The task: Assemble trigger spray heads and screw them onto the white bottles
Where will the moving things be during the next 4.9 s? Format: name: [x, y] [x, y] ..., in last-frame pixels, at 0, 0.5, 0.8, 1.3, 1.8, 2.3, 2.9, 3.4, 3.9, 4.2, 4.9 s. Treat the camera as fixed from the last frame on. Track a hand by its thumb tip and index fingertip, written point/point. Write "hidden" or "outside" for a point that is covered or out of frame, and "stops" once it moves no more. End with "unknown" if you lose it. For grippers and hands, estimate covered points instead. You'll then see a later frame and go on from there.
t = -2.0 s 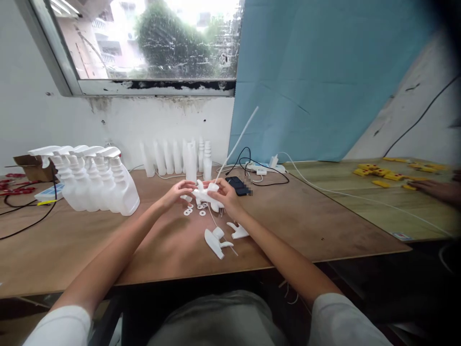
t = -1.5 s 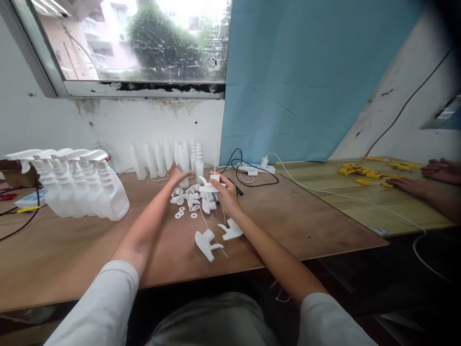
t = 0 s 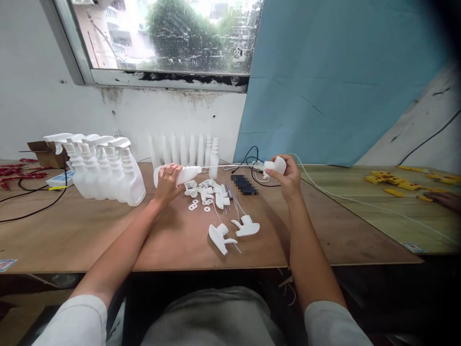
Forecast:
white trigger spray head: [274, 167] [275, 168] [275, 167] [232, 183] [226, 160] [207, 154] [204, 155] [202, 157] [201, 157] [204, 157] [206, 158]
white plastic bottle: [176, 175] [177, 177] [176, 177] [188, 185] [196, 192] [200, 202] stops
left hand: [183, 183]/[184, 168] [183, 184]/[185, 170] [183, 184]/[185, 170] [195, 193]/[201, 177] [206, 199]/[202, 176] [217, 202]/[202, 178] [199, 189]/[199, 172] [202, 189]/[197, 181] [203, 190]/[191, 190] [175, 167]/[179, 180] [203, 154]/[208, 151]
right hand: [267, 170]/[274, 160] [266, 170]/[274, 159] [266, 170]/[274, 159] [227, 186]/[227, 179] [224, 165]/[216, 163] [201, 166]/[200, 148] [199, 169]/[192, 167] [199, 171]/[191, 176] [195, 172]/[195, 175] [198, 170]/[195, 173] [206, 169]/[196, 171]

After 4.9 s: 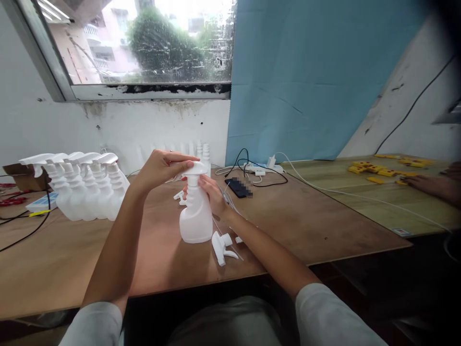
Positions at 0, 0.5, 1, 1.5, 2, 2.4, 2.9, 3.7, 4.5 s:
white trigger spray head: [197, 168] [196, 170] [195, 172] [194, 171] [195, 172] [194, 173] [193, 171] [188, 173] [167, 176]
white plastic bottle: [196, 215] [194, 217] [193, 218] [192, 218] [192, 219] [191, 219] [191, 217] [187, 218] [174, 220]
left hand: [193, 165]/[198, 161] [194, 171]/[198, 164] [193, 171]/[199, 165] [193, 171]/[198, 166] [193, 172]/[199, 166] [193, 173]/[199, 167] [192, 172]/[199, 166] [297, 312]/[275, 295] [175, 231]/[168, 220]
right hand: [198, 180]/[188, 182] [197, 182]/[191, 183] [190, 188]/[192, 177] [198, 180]/[191, 181] [192, 187]/[191, 182] [189, 188]/[186, 186] [186, 185]/[183, 186] [180, 189]/[177, 191] [179, 203]/[176, 186]

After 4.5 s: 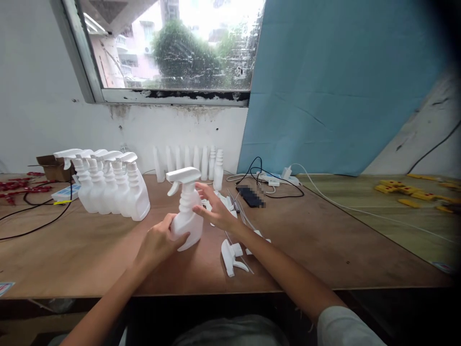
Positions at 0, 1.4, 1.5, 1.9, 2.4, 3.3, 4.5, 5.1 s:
white trigger spray head: [184, 177] [134, 158] stops
white plastic bottle: [187, 220] [147, 197] stops
white trigger spray head: [230, 257] [230, 257] [232, 255] [213, 223] [205, 213] [197, 212] [204, 224] [204, 226]
left hand: [186, 231]/[181, 220] [187, 209]/[180, 212] [192, 205]/[186, 207] [199, 208]/[199, 209] [206, 218]/[207, 211] [202, 211]/[203, 210] [209, 226]/[211, 221] [211, 230]/[212, 225]
right hand: [195, 204]/[192, 187] [239, 248]/[227, 236] [244, 257]/[229, 241] [220, 224]/[214, 220] [208, 220]/[208, 210] [216, 208]/[214, 213] [210, 217]/[210, 221] [210, 221]/[209, 225]

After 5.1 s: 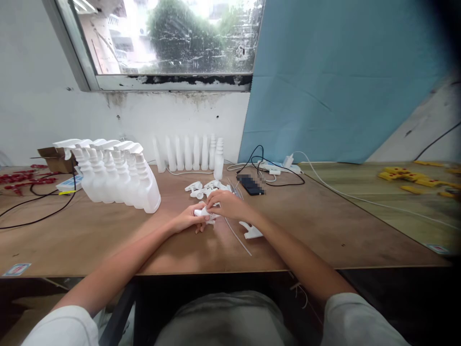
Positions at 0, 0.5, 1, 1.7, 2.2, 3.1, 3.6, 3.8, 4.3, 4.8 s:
thin white dip tube: [236, 235] [236, 235] [236, 235] [236, 235] [233, 231] [226, 205] [236, 173] [239, 173] [232, 194] [237, 185]
right hand: [209, 210]/[208, 213] [207, 210]/[206, 212] [209, 212]/[207, 215] [209, 213]/[209, 215] [221, 207]/[226, 212] [224, 196]/[227, 198] [221, 191]/[221, 192] [221, 191]/[221, 192] [208, 202]/[210, 203] [207, 203]/[211, 207]

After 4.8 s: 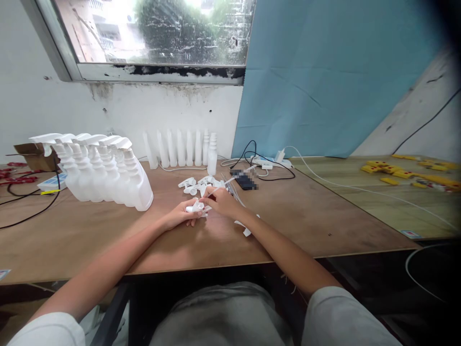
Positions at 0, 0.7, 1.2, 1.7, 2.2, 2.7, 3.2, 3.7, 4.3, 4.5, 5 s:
white trigger spray head: [196, 207] [195, 206] [195, 206] [197, 192] [240, 161] [241, 163] [299, 159] [284, 163] [237, 164] [234, 145] [216, 151]
white plastic bottle: [212, 157] [212, 157] [212, 157] [212, 157] [213, 153] [202, 150] [187, 167] [184, 170] [199, 179] [204, 185] [210, 198]
thin white dip tube: [230, 180] [227, 182] [221, 180] [203, 147] [253, 117] [247, 121] [249, 137] [238, 155] hidden hidden hidden
left hand: [204, 213]/[206, 209] [203, 211]/[205, 210] [203, 211]/[205, 209] [194, 184]/[208, 191] [221, 170]/[220, 158] [209, 160]/[207, 151] [179, 182]/[175, 167] [173, 185]/[172, 171] [189, 192]/[188, 178] [198, 198]/[192, 182] [208, 216]/[199, 194]
right hand: [200, 199]/[205, 202] [199, 198]/[203, 203] [197, 200]/[201, 203] [202, 202]/[199, 185] [241, 168]/[241, 152] [242, 170]/[241, 154] [308, 154]/[299, 156] [288, 155]/[280, 156] [230, 150]/[225, 154] [239, 133]/[229, 150] [216, 160]/[216, 155]

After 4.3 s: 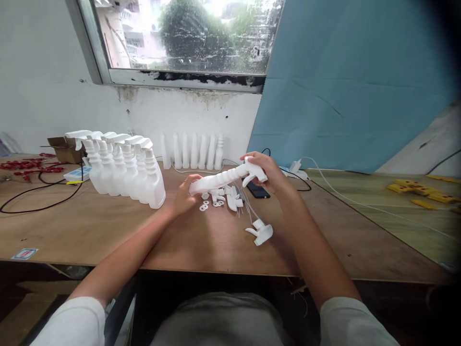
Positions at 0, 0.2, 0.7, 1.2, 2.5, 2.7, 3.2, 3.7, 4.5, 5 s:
white trigger spray head: [254, 171] [253, 153] [234, 157] [225, 160] [226, 161] [226, 162] [227, 162] [227, 163] [228, 165] [216, 167]
white plastic bottle: [213, 183] [219, 189] [224, 203] [221, 205] [221, 208] [221, 209] [221, 209] [222, 209] [222, 209] [215, 212]
left hand: [201, 194]/[202, 180] [210, 201]/[206, 185] [220, 220]/[212, 198] [231, 182]/[223, 148] [241, 158]/[231, 163] [240, 158]/[230, 163] [241, 158]/[230, 163] [241, 159]/[231, 165] [225, 155]/[225, 145] [212, 225]/[208, 205]
right hand: [248, 157]/[241, 160] [259, 141]/[247, 156] [233, 166]/[233, 160] [224, 171]/[223, 165] [229, 174]/[224, 169] [226, 175]/[227, 166] [229, 173]/[225, 169] [228, 174]/[224, 170] [225, 177]/[222, 172] [217, 182]/[212, 174]

